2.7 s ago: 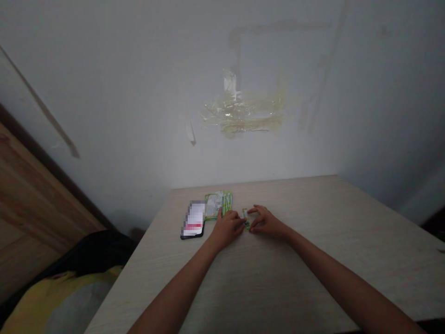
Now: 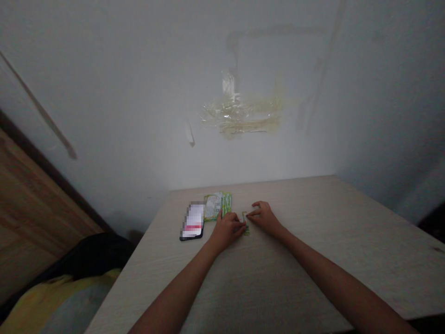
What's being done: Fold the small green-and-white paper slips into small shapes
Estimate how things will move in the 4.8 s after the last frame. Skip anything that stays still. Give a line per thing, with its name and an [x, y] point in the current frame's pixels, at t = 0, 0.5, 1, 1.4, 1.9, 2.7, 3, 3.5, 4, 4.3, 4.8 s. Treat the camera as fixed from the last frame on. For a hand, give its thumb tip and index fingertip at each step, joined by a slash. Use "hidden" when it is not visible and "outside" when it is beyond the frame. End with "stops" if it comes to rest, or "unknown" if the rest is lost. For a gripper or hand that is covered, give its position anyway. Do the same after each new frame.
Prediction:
right hand: [249, 217]/[248, 216] [248, 213]/[247, 211] [249, 214]/[248, 213] [250, 213]/[247, 210] [250, 218]/[248, 218] [251, 226]/[250, 226] [251, 231]/[250, 228] [252, 235]/[251, 233] [251, 228]/[250, 227] [250, 225]/[249, 224] [249, 220]/[247, 219]

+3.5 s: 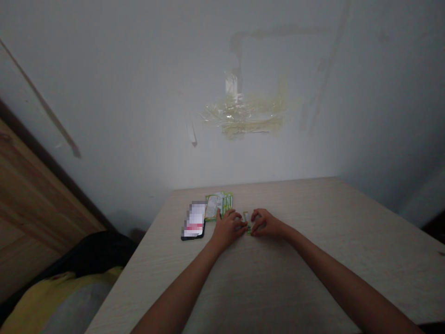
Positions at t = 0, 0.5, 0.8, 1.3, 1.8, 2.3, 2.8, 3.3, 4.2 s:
right hand: [253, 236]/[253, 234] [252, 229]/[251, 228] [252, 226]/[250, 225] [251, 221]/[248, 220] [251, 221]/[250, 221] [250, 215]/[249, 214] [251, 217]/[250, 217] [251, 214]/[250, 212] [251, 225]/[251, 225]

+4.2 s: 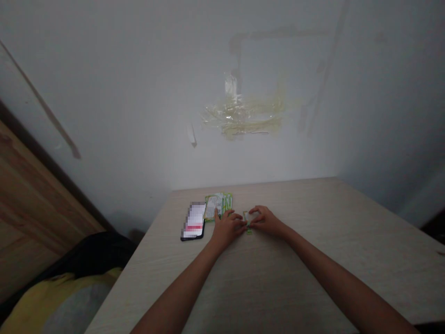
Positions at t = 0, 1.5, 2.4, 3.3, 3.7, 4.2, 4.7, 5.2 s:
right hand: [251, 226]/[251, 225] [252, 225]/[248, 215] [252, 222]/[251, 222] [250, 220]/[249, 220] [251, 219]/[250, 218] stops

